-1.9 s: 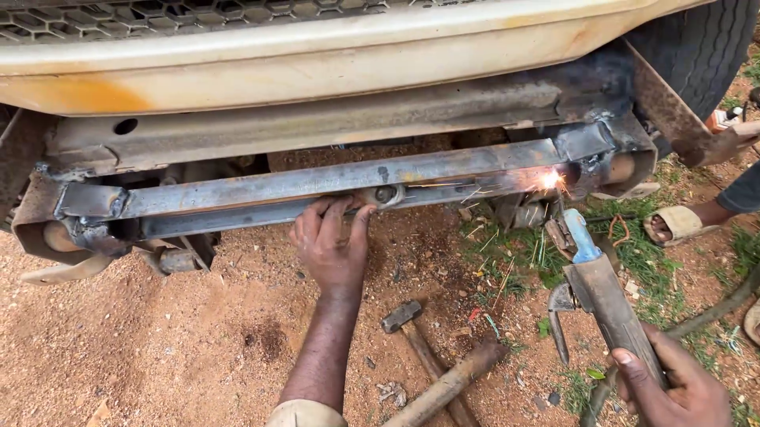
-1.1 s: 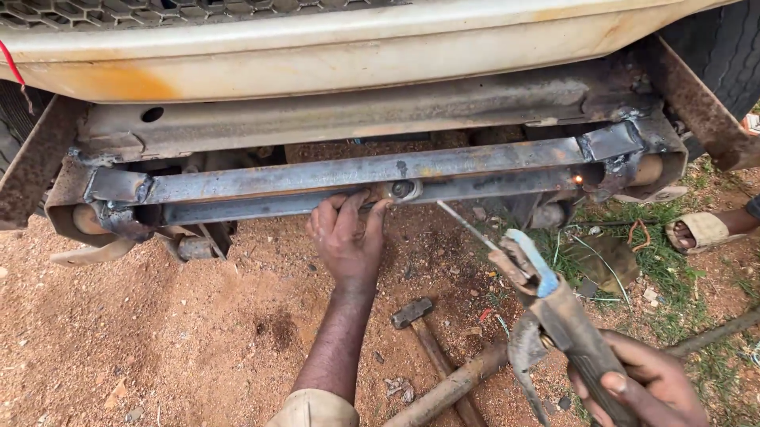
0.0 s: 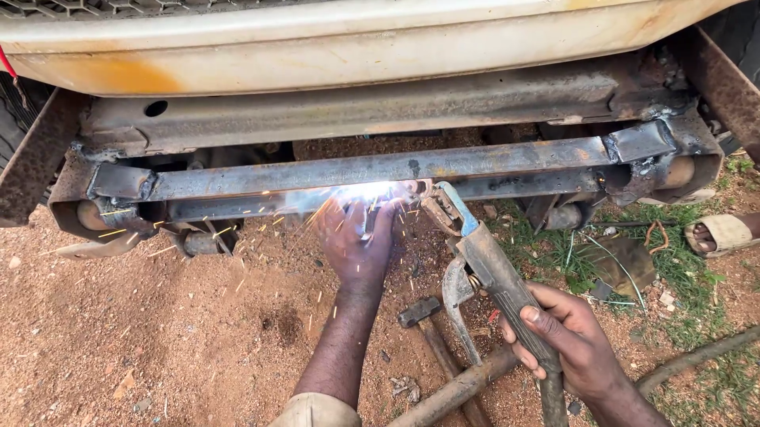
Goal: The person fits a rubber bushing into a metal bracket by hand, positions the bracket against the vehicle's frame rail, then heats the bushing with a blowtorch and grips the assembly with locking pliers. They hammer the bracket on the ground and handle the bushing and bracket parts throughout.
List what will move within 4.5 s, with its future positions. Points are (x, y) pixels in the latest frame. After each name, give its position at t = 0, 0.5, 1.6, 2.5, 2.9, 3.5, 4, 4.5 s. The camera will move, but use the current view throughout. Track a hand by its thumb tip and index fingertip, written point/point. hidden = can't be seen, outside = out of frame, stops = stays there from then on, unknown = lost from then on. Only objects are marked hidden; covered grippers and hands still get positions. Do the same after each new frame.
welding electrode holder with blue tip: (490, 266) (602, 326) (498, 294) (491, 293) (503, 301) (574, 340) (569, 359) (569, 359)
left hand: (394, 205)/(372, 201) (396, 209)/(370, 201) (344, 217)/(360, 205) (353, 225)/(364, 201) (344, 224)/(355, 211) (362, 234)/(353, 227) (354, 274)/(339, 275) (363, 256)/(357, 256)
right hand: (529, 309)/(503, 309) (640, 385)/(602, 353) (529, 340)/(498, 327) (525, 340)/(496, 331) (536, 351)/(504, 339) (585, 364)/(590, 357) (483, 268)/(482, 248) (442, 206)/(425, 194)

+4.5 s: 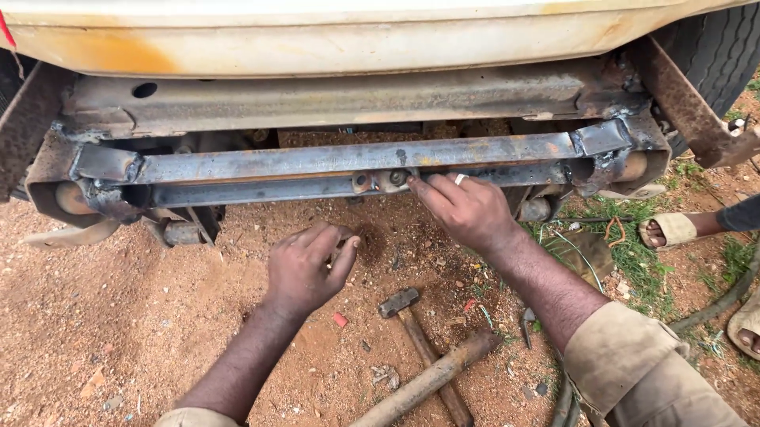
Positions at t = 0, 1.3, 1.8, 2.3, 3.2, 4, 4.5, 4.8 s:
bent metal bracket with rubber bushing: (384, 181) (394, 222) (394, 223) (391, 216) (387, 186) (371, 191) (361, 191) (360, 189)
left hand: (352, 239)/(346, 239) (352, 234)/(350, 236) (345, 230)/(348, 232) (349, 233)/(349, 236) (384, 236)/(384, 216) (347, 216)/(346, 207) (334, 213)/(338, 205) (338, 214)/(341, 210)
right hand: (429, 190)/(413, 178) (436, 209)/(426, 204) (444, 209)/(434, 203) (436, 197)/(424, 191) (394, 222)/(393, 218) (376, 246)/(368, 216) (420, 263)/(407, 256) (472, 274)/(463, 269)

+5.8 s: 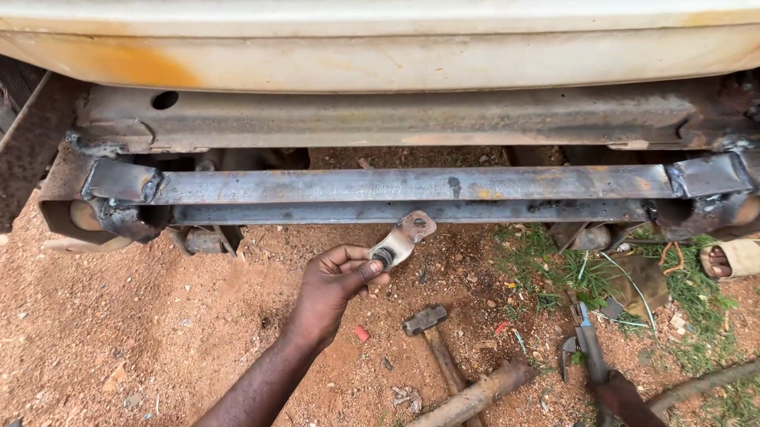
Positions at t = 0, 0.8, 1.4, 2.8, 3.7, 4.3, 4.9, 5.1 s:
bent metal bracket with rubber bushing: (400, 241) (380, 218) stops
welding electrode holder with blue tip: (590, 345) (579, 320) (507, 297) (484, 291) (487, 290) (484, 289) (483, 294) (502, 283)
left hand: (375, 265)/(378, 261) (354, 246)/(362, 242) stops
right hand: (582, 380)/(603, 377) (617, 387)/(582, 349) (531, 361)/(537, 292) (513, 361)/(521, 295) (516, 360)/(527, 295) (513, 359)/(521, 292) (511, 362)/(521, 294) (528, 348)/(529, 283)

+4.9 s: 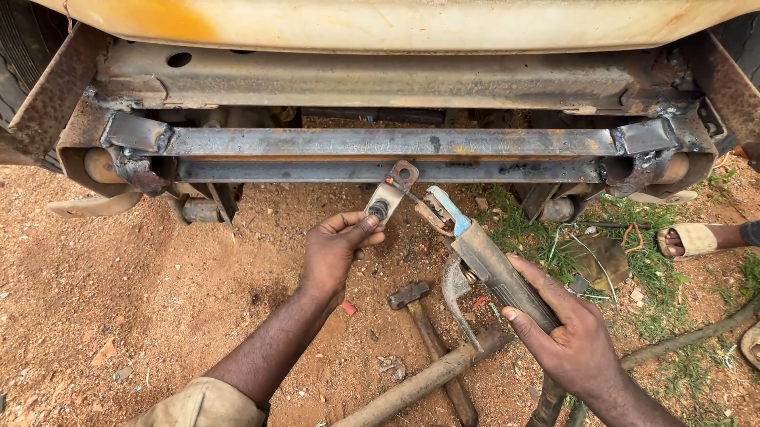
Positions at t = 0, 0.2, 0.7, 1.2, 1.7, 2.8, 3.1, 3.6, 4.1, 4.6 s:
welding electrode holder with blue tip: (484, 255) (500, 248) (499, 246) (494, 244) (489, 247) (489, 246) (489, 247) (493, 246) (487, 250) (482, 252)
right hand: (506, 315)/(516, 258) (521, 304)/(521, 252) (522, 303)/(522, 251) (517, 303)/(520, 257) (507, 308)/(519, 245) (509, 311)/(518, 253) (510, 311)/(518, 256) (517, 310)/(521, 256) (509, 316)/(518, 256) (507, 313)/(514, 255)

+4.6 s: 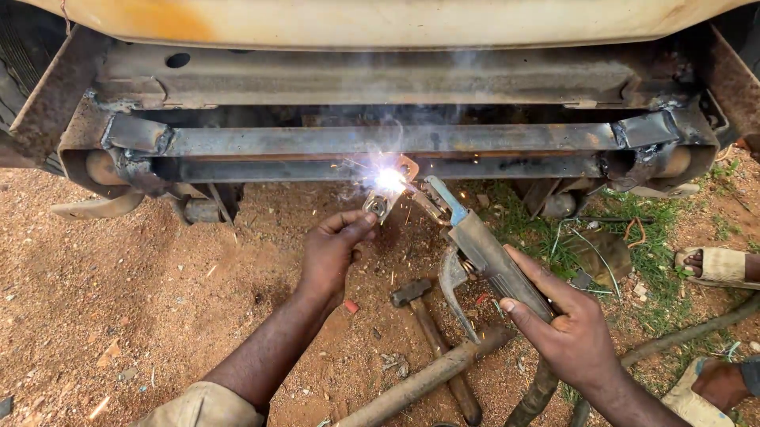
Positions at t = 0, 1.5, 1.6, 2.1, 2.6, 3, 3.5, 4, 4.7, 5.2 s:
welding electrode holder with blue tip: (481, 246) (492, 243) (486, 246) (483, 244) (497, 244) (488, 245) (491, 249) (495, 250) (487, 254) (484, 254)
right hand: (506, 306)/(513, 249) (513, 307)/(523, 250) (509, 308)/(519, 252) (508, 306)/(514, 251) (517, 309)/(526, 251) (512, 308)/(519, 253) (516, 309)/(522, 254) (519, 315)/(528, 262) (510, 313)/(518, 258) (508, 314)/(514, 257)

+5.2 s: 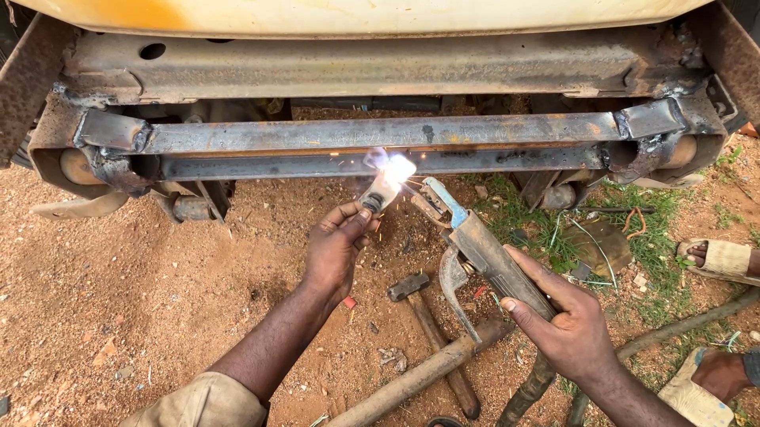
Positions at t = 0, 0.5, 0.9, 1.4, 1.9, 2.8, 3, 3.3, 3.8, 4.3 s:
right hand: (506, 307)/(512, 249) (509, 304)/(516, 249) (507, 306)/(513, 250) (511, 306)/(518, 253) (513, 307)/(517, 251) (513, 306)/(524, 253) (512, 307)/(522, 251) (511, 305)/(519, 251) (516, 308)/(527, 256) (511, 304)/(515, 248)

